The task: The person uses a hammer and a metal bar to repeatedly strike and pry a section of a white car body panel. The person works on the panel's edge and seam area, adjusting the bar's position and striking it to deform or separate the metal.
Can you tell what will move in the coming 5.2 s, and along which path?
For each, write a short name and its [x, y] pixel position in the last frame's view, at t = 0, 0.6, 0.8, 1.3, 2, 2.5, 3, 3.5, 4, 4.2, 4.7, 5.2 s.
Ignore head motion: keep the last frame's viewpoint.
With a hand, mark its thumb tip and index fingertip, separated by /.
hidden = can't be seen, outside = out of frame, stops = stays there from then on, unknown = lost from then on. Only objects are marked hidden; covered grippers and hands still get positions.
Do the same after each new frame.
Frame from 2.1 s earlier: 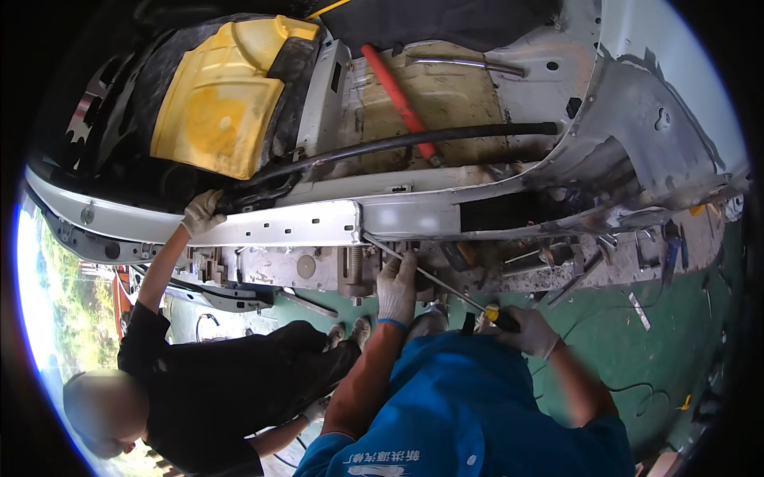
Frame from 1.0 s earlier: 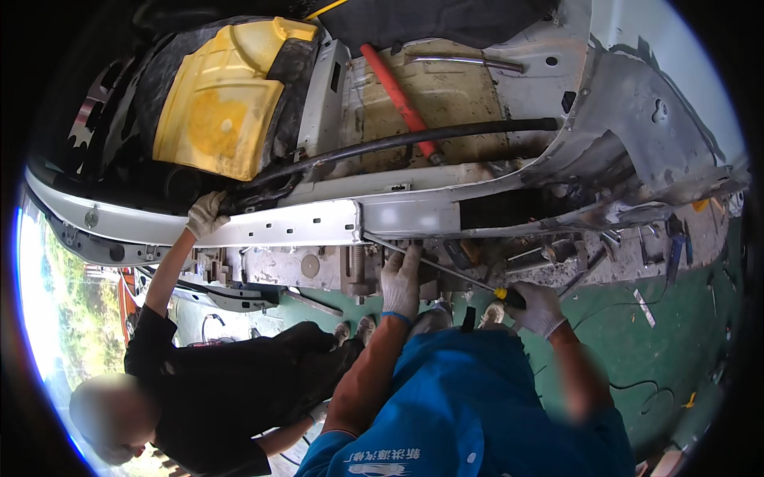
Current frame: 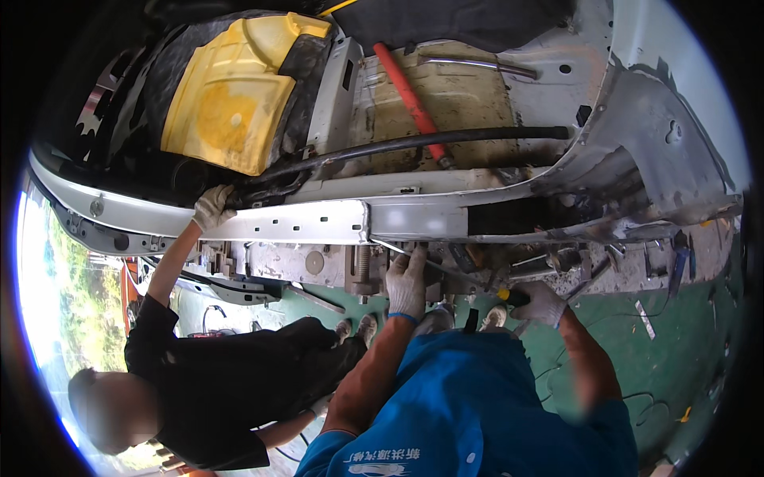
long screwdriver with green and yellow handle: [451, 271] [454, 271] [457, 270] [457, 271] [463, 271] [464, 272] [452, 282] [447, 285] [443, 285] stops
left hand: [417, 248]/[425, 253] [411, 242]/[421, 249] [412, 242]/[421, 250] [412, 246]/[423, 248] [410, 243]/[421, 247] [411, 241]/[423, 247] [406, 241]/[416, 245] [408, 243]/[419, 248] [407, 241]/[418, 246] stops
right hand: [514, 314]/[510, 293] [518, 313]/[517, 289] [525, 313]/[513, 284] [528, 310]/[531, 290] [539, 323]/[551, 301] [535, 327]/[543, 303] [509, 343]/[516, 319] [499, 351]/[510, 326] [489, 358]/[503, 334] [487, 354]/[502, 330] [487, 351]/[503, 328] [490, 346]/[501, 324]

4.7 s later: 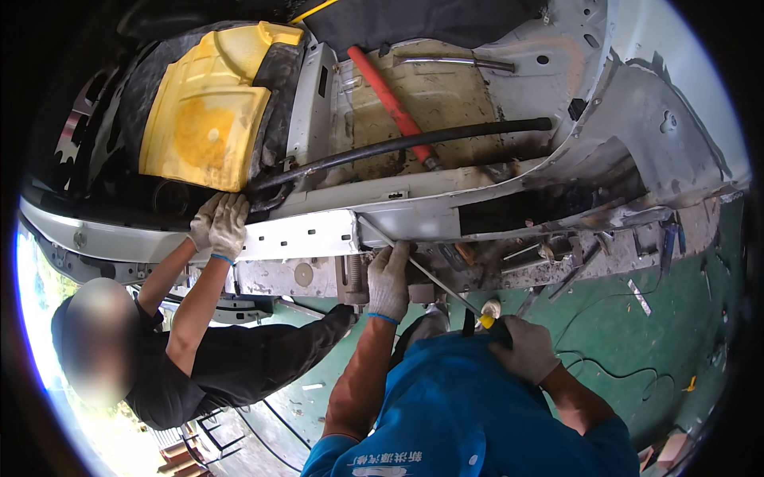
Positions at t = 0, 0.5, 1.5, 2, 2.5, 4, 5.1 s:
long screwdriver with green and yellow handle: [438, 283] [437, 281] [436, 290] [435, 282] [430, 297] [438, 299] [440, 299]
metal body hammer: hidden hidden hidden hidden hidden [496, 287] [453, 243]
left hand: [400, 244]/[413, 249] [395, 243]/[408, 246] [400, 249]/[411, 254] [397, 247]/[408, 249] [477, 310]/[483, 299] [475, 317]/[490, 313] [475, 320]/[491, 315]
right hand: [490, 348]/[502, 323] [492, 343]/[501, 319] [485, 358]/[497, 336] [487, 344]/[496, 322] [495, 335]/[498, 314] [485, 313]/[496, 304] [455, 280]/[464, 271]

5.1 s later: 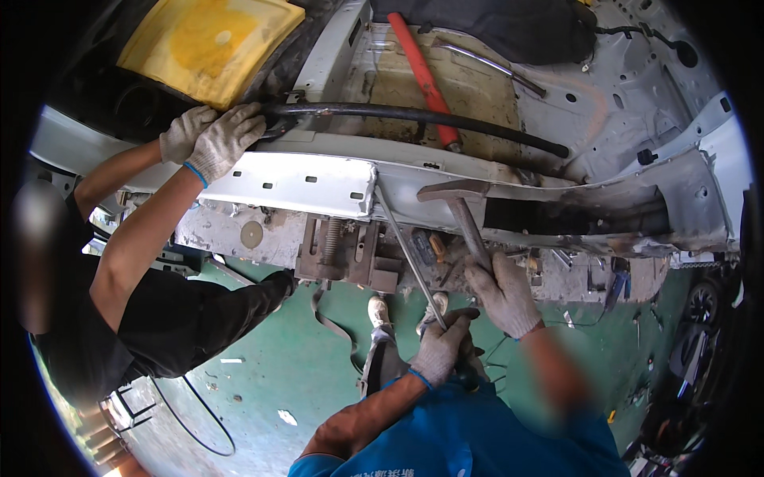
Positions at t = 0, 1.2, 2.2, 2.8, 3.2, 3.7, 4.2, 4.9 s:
long screwdriver with green and yellow handle: [425, 290] [423, 290] [414, 295] [408, 290] [411, 286] stops
metal body hammer: [472, 233] [434, 202] [441, 215] [447, 213] [449, 213] [431, 206] [421, 207] [442, 198]
left hand: [463, 318]/[475, 315] [458, 319]/[470, 317] [452, 323]/[463, 322] [444, 325]/[455, 324] [450, 322]/[463, 321] [452, 318]/[465, 317] stops
right hand: [468, 271]/[474, 264] [435, 235]/[461, 227] [441, 244]/[465, 243] [444, 242]/[466, 241] [449, 246]/[469, 244] [430, 235]/[453, 230] [426, 231]/[455, 226] [446, 231]/[470, 228]

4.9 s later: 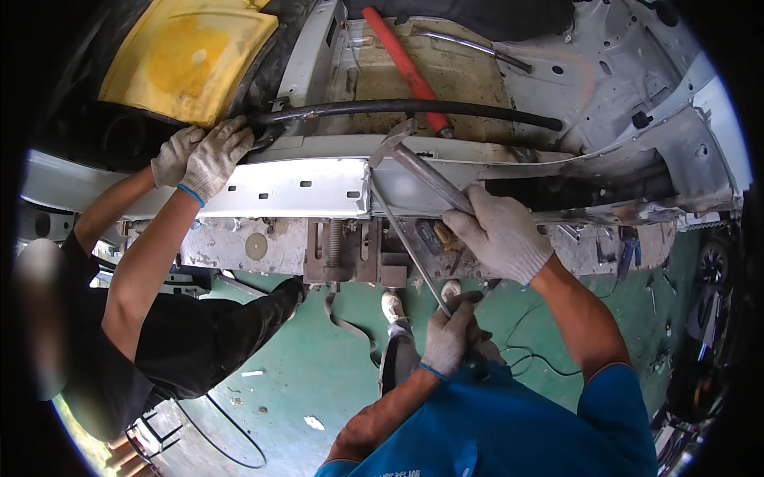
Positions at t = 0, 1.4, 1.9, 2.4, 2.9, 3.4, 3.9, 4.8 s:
metal body hammer: [439, 186] [423, 194] [424, 189] [448, 195] [427, 200] [424, 207] [424, 199] [443, 194]
right hand: [448, 218]/[472, 213] [431, 214]/[458, 205] [433, 215]/[460, 207] [453, 221]/[476, 212] [437, 231]/[462, 219] [436, 232]/[461, 218] [433, 223]/[458, 210] [451, 221]/[473, 210]

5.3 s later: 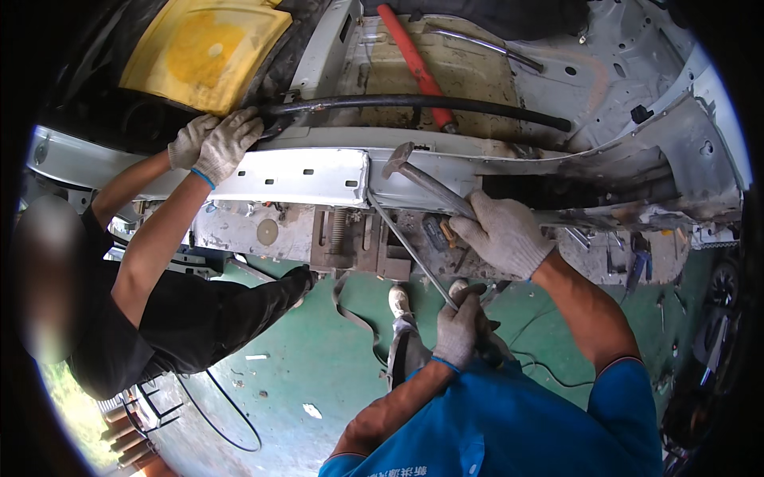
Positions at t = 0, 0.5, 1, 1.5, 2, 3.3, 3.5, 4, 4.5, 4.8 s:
long screwdriver with green and yellow handle: [433, 279] [429, 273] [431, 277] [428, 276] [427, 276] [448, 269] [453, 268] [480, 270] [502, 277] [517, 197]
metal body hammer: [446, 196] [431, 203] [422, 196] [418, 199] [424, 199] [534, 292] [541, 290] [583, 288] [546, 403] [507, 401]
left hand: [473, 294]/[483, 288] [470, 295]/[480, 288] [471, 296]/[481, 291] [469, 296]/[478, 291] [466, 297]/[476, 292] [434, 252]/[438, 244] [437, 246]/[437, 239] [468, 297]/[489, 255] [506, 292]/[518, 272] [540, 205]/[524, 199]
right hand: [453, 222]/[476, 213] [441, 228]/[464, 218] [428, 224]/[452, 209] [433, 222]/[457, 210] [437, 225]/[460, 214] [513, 333]/[525, 314] [518, 328]/[531, 310] [542, 324]/[560, 306] [535, 393]/[540, 382] [496, 394]/[498, 385]

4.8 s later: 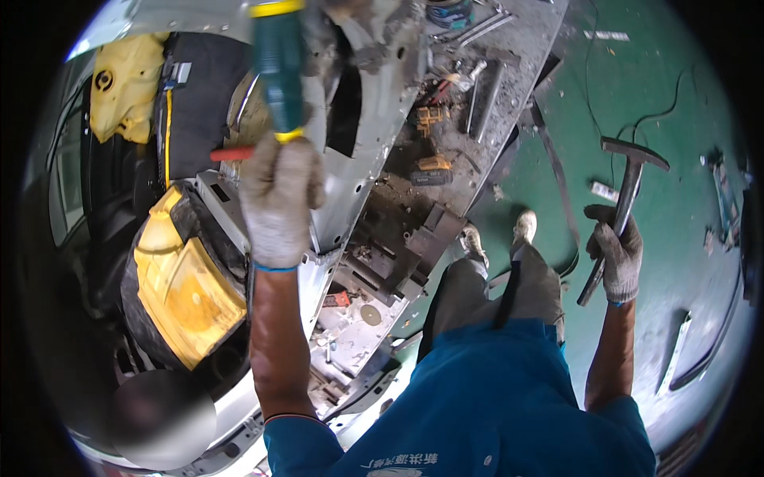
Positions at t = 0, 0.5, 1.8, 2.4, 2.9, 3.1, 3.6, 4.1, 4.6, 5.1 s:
long screwdriver with green and yellow handle: [292, 161] [296, 147] [312, 141] [308, 152] [337, 158] [357, 159] [380, 153] [436, 182] [445, 220] [405, 208]
metal body hammer: [621, 215] [530, 269] [488, 282] [493, 279] [496, 282] [494, 283] [501, 284] [509, 281] [565, 334] [571, 315]
left hand: [301, 138]/[311, 142] [288, 106]/[314, 99] [311, 92]/[328, 93] [295, 117]/[323, 103] [340, 116]/[359, 108] [365, 118]/[380, 111] [391, 110]/[397, 109] [451, 154]/[444, 138] [472, 229]/[475, 223] [455, 171]/[449, 170]
right hand: [601, 224]/[597, 211] [509, 282]/[512, 276] [471, 296]/[475, 290] [476, 296]/[480, 290] [479, 296]/[482, 289] [476, 296]/[481, 290] [483, 297]/[487, 291] [497, 295]/[498, 291] [558, 327]/[558, 329] [564, 313]/[563, 315]

